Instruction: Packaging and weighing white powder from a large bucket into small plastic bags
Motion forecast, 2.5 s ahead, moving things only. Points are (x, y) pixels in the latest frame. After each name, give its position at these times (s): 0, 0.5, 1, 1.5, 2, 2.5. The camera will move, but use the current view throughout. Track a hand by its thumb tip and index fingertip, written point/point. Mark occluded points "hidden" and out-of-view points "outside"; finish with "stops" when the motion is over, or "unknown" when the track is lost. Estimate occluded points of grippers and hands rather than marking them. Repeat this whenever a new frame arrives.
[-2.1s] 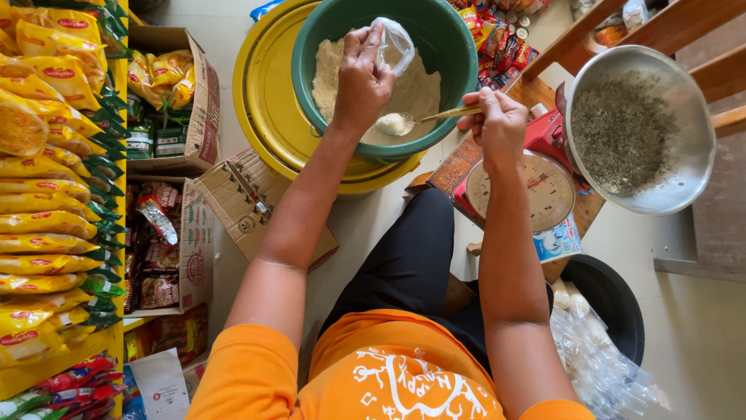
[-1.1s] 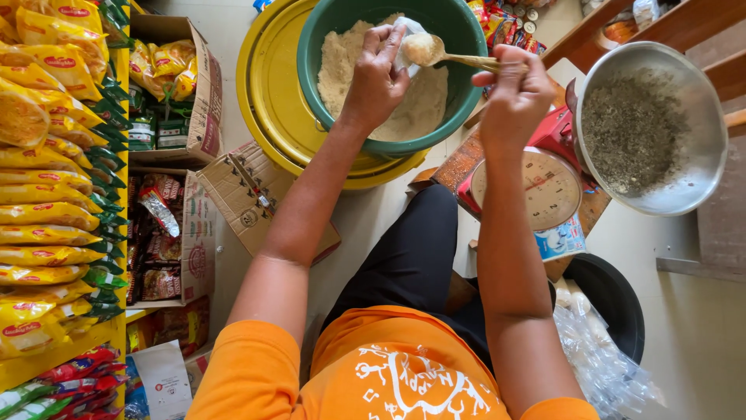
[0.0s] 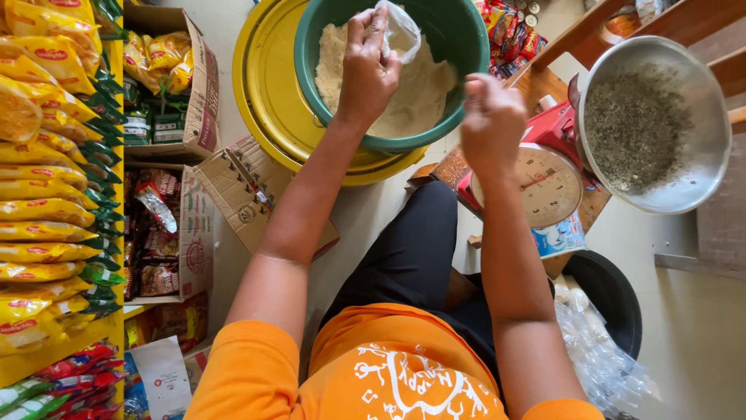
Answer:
gold metal spoon: (405, 98) (401, 114) (430, 107) (463, 92) (469, 67) (462, 60)
right hand: (474, 85)/(470, 81) (404, 99)/(415, 113) (477, 79)/(455, 92) (535, 85)/(513, 85) (553, 68)/(526, 64) (542, 59)/(515, 58)

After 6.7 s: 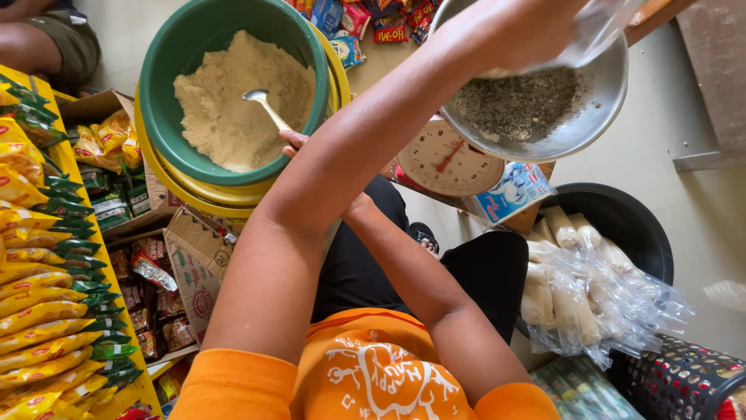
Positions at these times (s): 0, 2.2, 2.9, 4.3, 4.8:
gold metal spoon: (270, 112) (299, 92) (238, 96) (219, 125) (227, 109)
small clear plastic bag: (577, 41) hidden (222, 97) hidden hidden
right hand: (308, 151)/(303, 134) (334, 89)/(340, 95) (233, 71)/(224, 65) (227, 102)/(233, 109) (253, 85)/(242, 85)

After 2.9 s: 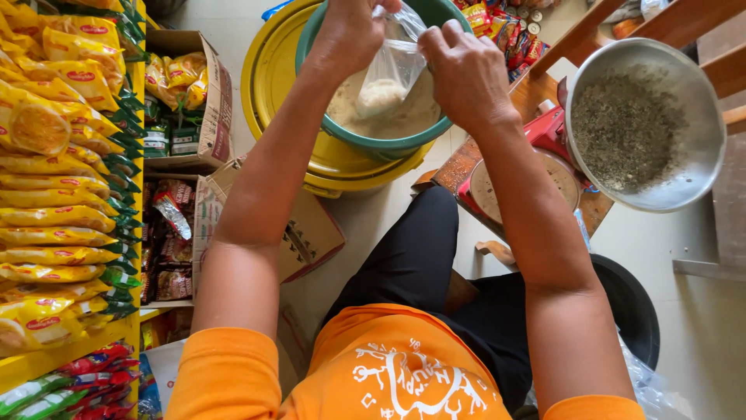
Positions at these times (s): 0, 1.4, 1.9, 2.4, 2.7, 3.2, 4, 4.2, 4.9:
gold metal spoon: (422, 72) (372, 92) (387, 82) (470, 37) (447, 8) (396, 26) (386, 117) (378, 118) (420, 115)
small clear plastic bag: (390, 70) hidden hidden (350, 62) (364, 68) (379, 54) (366, 34) stops
right hand: (430, 50)/(426, 43) (391, 76)/(391, 84) (422, 68)/(412, 66) (535, 28)/(519, 27) outside/(515, 12) (430, 47)/(408, 30) (394, 84)/(399, 102) (379, 93)/(388, 105) (470, 85)/(450, 99)

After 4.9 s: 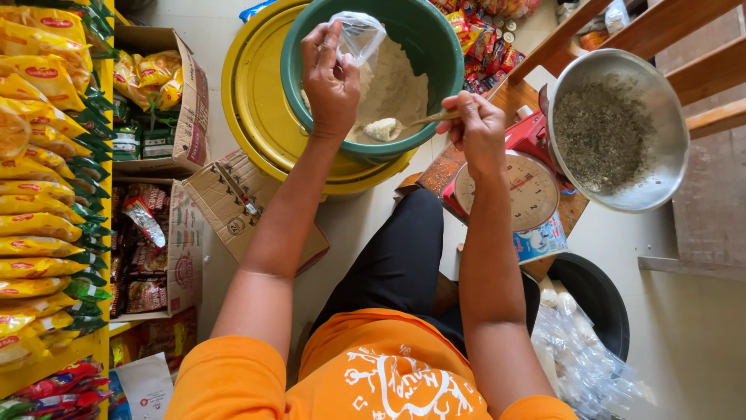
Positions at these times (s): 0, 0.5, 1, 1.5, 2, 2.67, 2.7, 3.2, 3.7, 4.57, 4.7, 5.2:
gold metal spoon: (414, 123) (439, 113) (441, 106) (442, 108) (446, 110) (455, 106) (456, 106) (434, 74) (378, 56) (412, 91) (405, 97) (376, 124)
left hand: (341, 57)/(337, 20) (342, 58)/(342, 21) (342, 58)/(342, 21) (345, 59)/(342, 24) (345, 60)/(343, 25) (349, 62)/(348, 27) (350, 62)/(347, 28) (355, 66)/(353, 32) (356, 67)/(356, 32) (352, 61)/(347, 21) stops
right hand: (464, 94)/(444, 106) (503, 115)/(474, 114) (502, 119)/(478, 113) (505, 122)/(479, 117) (512, 126)/(480, 119) (523, 123)/(491, 117) (526, 123)/(493, 115) (517, 76)/(478, 76) (407, 68)/(395, 60) (426, 82)/(422, 86) (396, 86)/(401, 91) (386, 97)/(383, 113)

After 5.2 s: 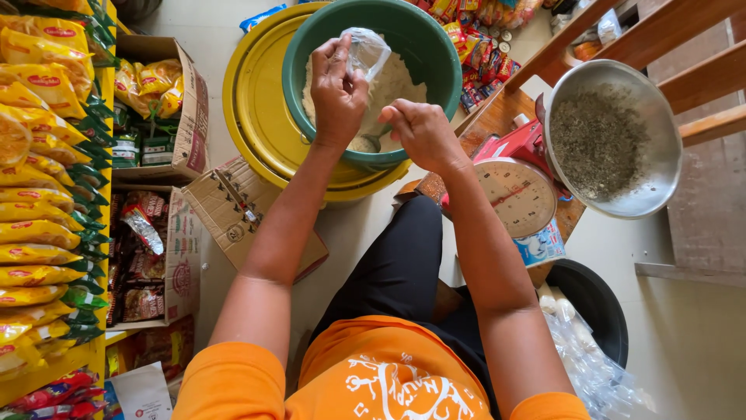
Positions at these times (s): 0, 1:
gold metal spoon: (378, 135) (433, 117)
right hand: (388, 109)/(384, 125) (494, 107)/(471, 111)

